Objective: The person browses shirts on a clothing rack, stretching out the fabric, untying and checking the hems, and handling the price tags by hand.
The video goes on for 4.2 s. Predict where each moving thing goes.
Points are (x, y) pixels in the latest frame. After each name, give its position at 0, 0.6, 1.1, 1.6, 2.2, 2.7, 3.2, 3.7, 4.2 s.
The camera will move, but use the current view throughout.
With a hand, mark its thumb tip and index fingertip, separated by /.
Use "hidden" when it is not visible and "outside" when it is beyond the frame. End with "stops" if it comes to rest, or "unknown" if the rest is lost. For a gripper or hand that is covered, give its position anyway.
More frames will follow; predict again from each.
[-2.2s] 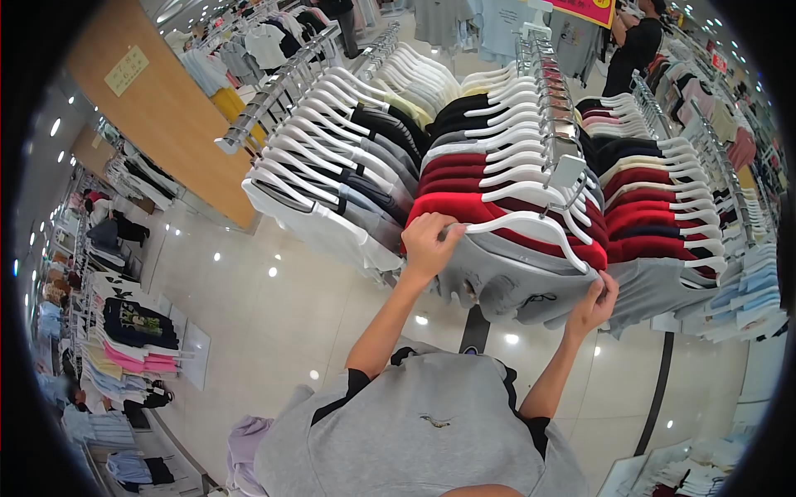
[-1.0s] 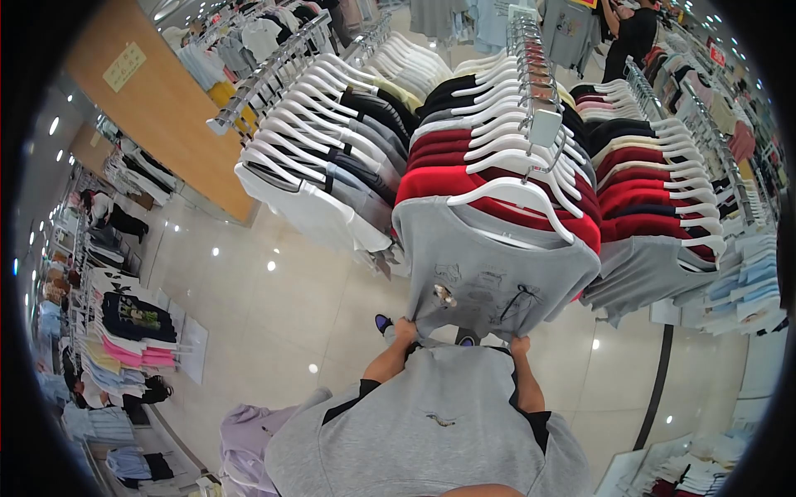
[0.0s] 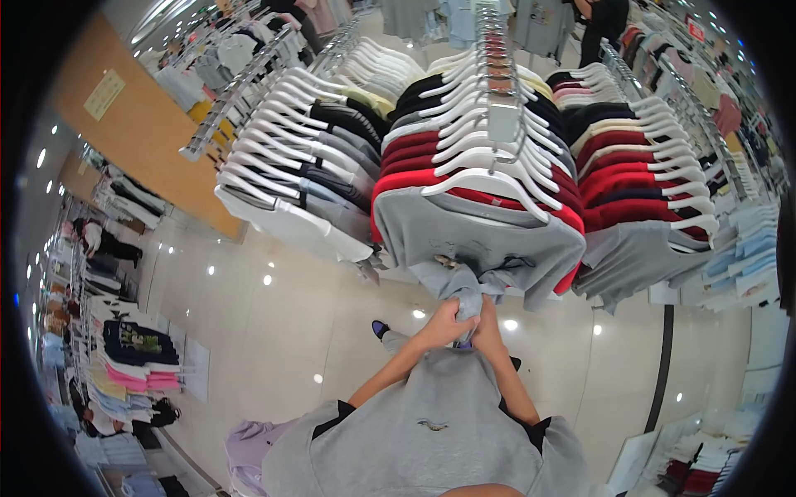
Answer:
gray T-shirt with cat print: (473, 246) (469, 255) (476, 255) (465, 250) (466, 251) (473, 256) (472, 256) (493, 259) (477, 257)
left hand: (479, 319)/(475, 312) (463, 294)/(457, 300) (455, 283)/(464, 286) (353, 269)/(365, 269) (452, 300)/(450, 271) (404, 278)/(414, 281) (418, 286)/(408, 268) (456, 300)/(453, 286) (421, 288)/(425, 276)
right hand: (466, 313)/(476, 299) (473, 320)/(474, 303) (483, 298)/(485, 295) (562, 279)/(549, 274) (481, 317)/(483, 306) (509, 300)/(510, 293) (509, 306)/(503, 295) (536, 315)/(539, 305) (585, 310)/(595, 300)

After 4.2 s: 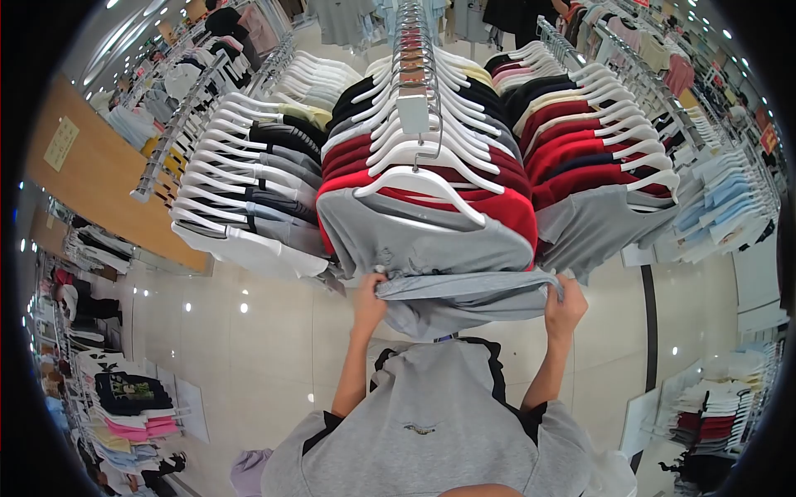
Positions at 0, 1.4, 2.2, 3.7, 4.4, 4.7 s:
left hand: (382, 292)/(383, 279) (377, 288)/(385, 284) (375, 296)/(387, 289) (410, 299)/(410, 286) (432, 297)/(439, 281) (418, 283)/(422, 278)
right hand: (550, 287)/(558, 276) (470, 301)/(462, 289) (456, 302)/(458, 298) (510, 276)/(518, 271) (461, 308)/(455, 288) (471, 285)/(451, 276)

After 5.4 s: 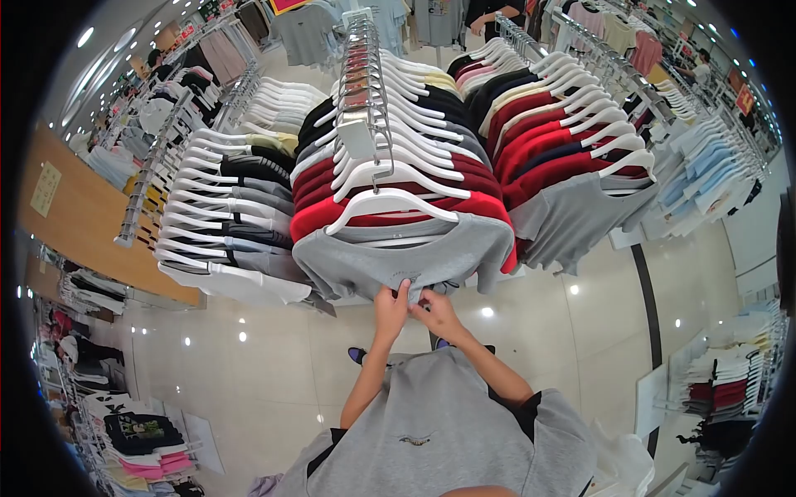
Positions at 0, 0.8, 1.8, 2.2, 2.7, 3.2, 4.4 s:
left hand: (407, 283)/(404, 283) (395, 290)/(399, 286) (406, 281)/(411, 292) (407, 287)/(410, 288) (425, 315)/(418, 316) (431, 286)/(424, 284) (342, 273)/(336, 267)
right hand: (409, 312)/(412, 306) (433, 281)/(432, 282) (433, 307)/(437, 292) (439, 315)/(442, 299) (430, 253)/(440, 259) (438, 275)/(442, 283) (484, 257)/(487, 252)

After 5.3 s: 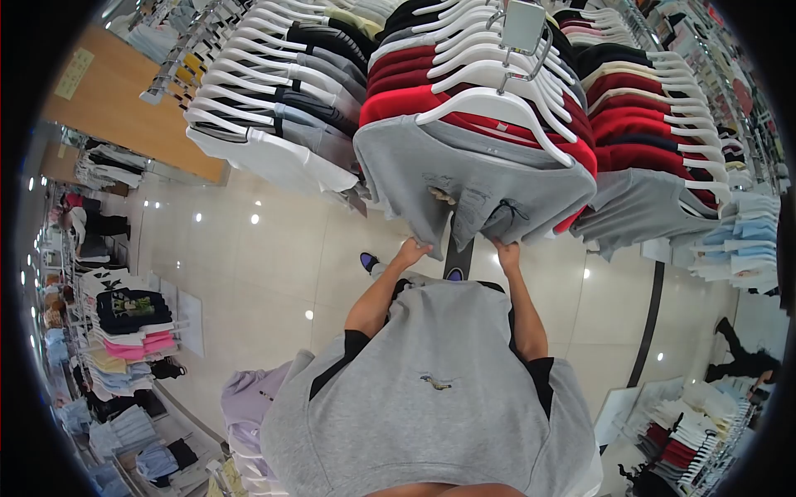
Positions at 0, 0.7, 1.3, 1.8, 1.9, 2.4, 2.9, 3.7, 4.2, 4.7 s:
gray T-shirt with cat print: (470, 186) (472, 194) (468, 184) (466, 185) (468, 185) (472, 184) (463, 177) (461, 176) (451, 175) (461, 172)
left hand: (431, 247)/(428, 240) (451, 234)/(458, 235) (447, 225)/(465, 232) (442, 227)/(442, 232) (462, 250)/(458, 239) (427, 230)/(431, 220) (396, 231)/(398, 218) (409, 221)/(410, 210) (430, 238)/(416, 215) (446, 241)/(462, 218)
right hand: (494, 239)/(498, 236) (508, 253)/(520, 253) (466, 260)/(475, 246) (496, 241)/(496, 240) (504, 236)/(503, 237) (473, 257)/(484, 247) (535, 228)/(537, 219) (473, 236)/(463, 224) (462, 231)/(454, 217) (475, 231)/(479, 221)

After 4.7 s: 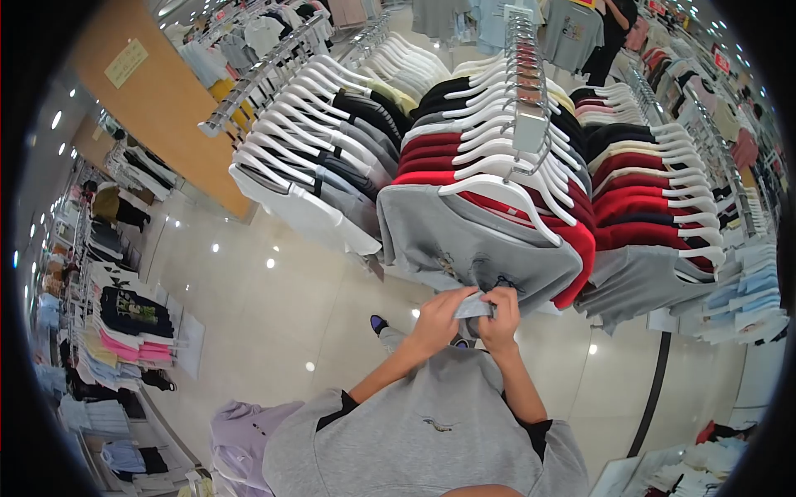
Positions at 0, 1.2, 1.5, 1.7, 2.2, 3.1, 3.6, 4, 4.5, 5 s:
gray T-shirt with cat print: (473, 251) (491, 257) (491, 259) (485, 255) (479, 253) (475, 259) (352, 244) stops
white T-shirt with dark neck trim: (302, 215) (302, 215) (302, 215) (302, 215) (302, 215) (302, 215) (306, 216) (310, 230) (321, 254) (350, 246)
left hand: (455, 310)/(471, 291) (466, 313)/(468, 295) (490, 318)/(494, 309) (497, 334)/(500, 325) (495, 338)/(498, 327) (390, 292)/(394, 284) (319, 276)/(324, 275) (292, 252)/(292, 246) (322, 256)/(325, 242) (328, 305)/(334, 305)
right hand: (481, 303)/(485, 294) (483, 315)/(484, 303) (502, 303)/(508, 295) (506, 302)/(509, 296) (530, 307)/(523, 294) (455, 300)/(451, 299) (336, 244)/(349, 234) (353, 271)/(360, 268) (332, 306)/(349, 303) (383, 316)/(390, 318)

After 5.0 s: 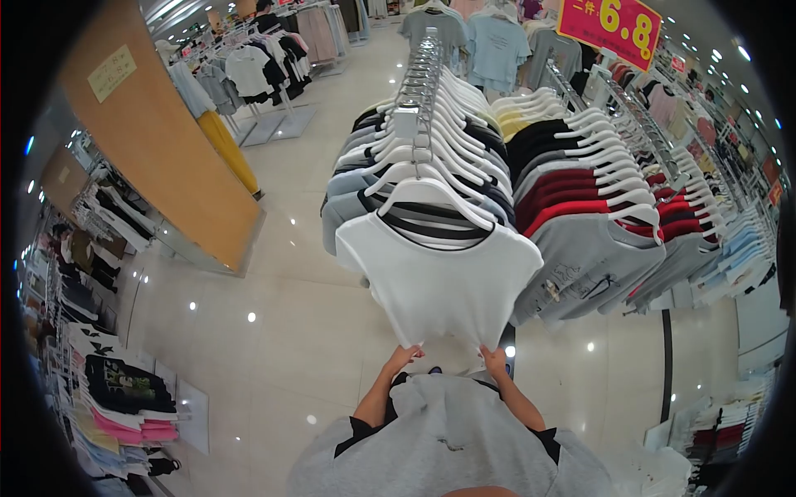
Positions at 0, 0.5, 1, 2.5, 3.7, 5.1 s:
white T-shirt with dark neck trim: (442, 283) (423, 267) (420, 271) (423, 266) stops
left hand: (420, 350)/(421, 349) (409, 325)/(406, 316) (453, 333)/(449, 328) (448, 326)/(448, 338) (452, 340)/(447, 333) (439, 344)/(432, 322)
right hand: (480, 346)/(482, 348) (482, 326)/(488, 318) (459, 347)/(459, 339) (455, 343)/(456, 338) (459, 335)/(458, 323) (450, 341)/(449, 337)

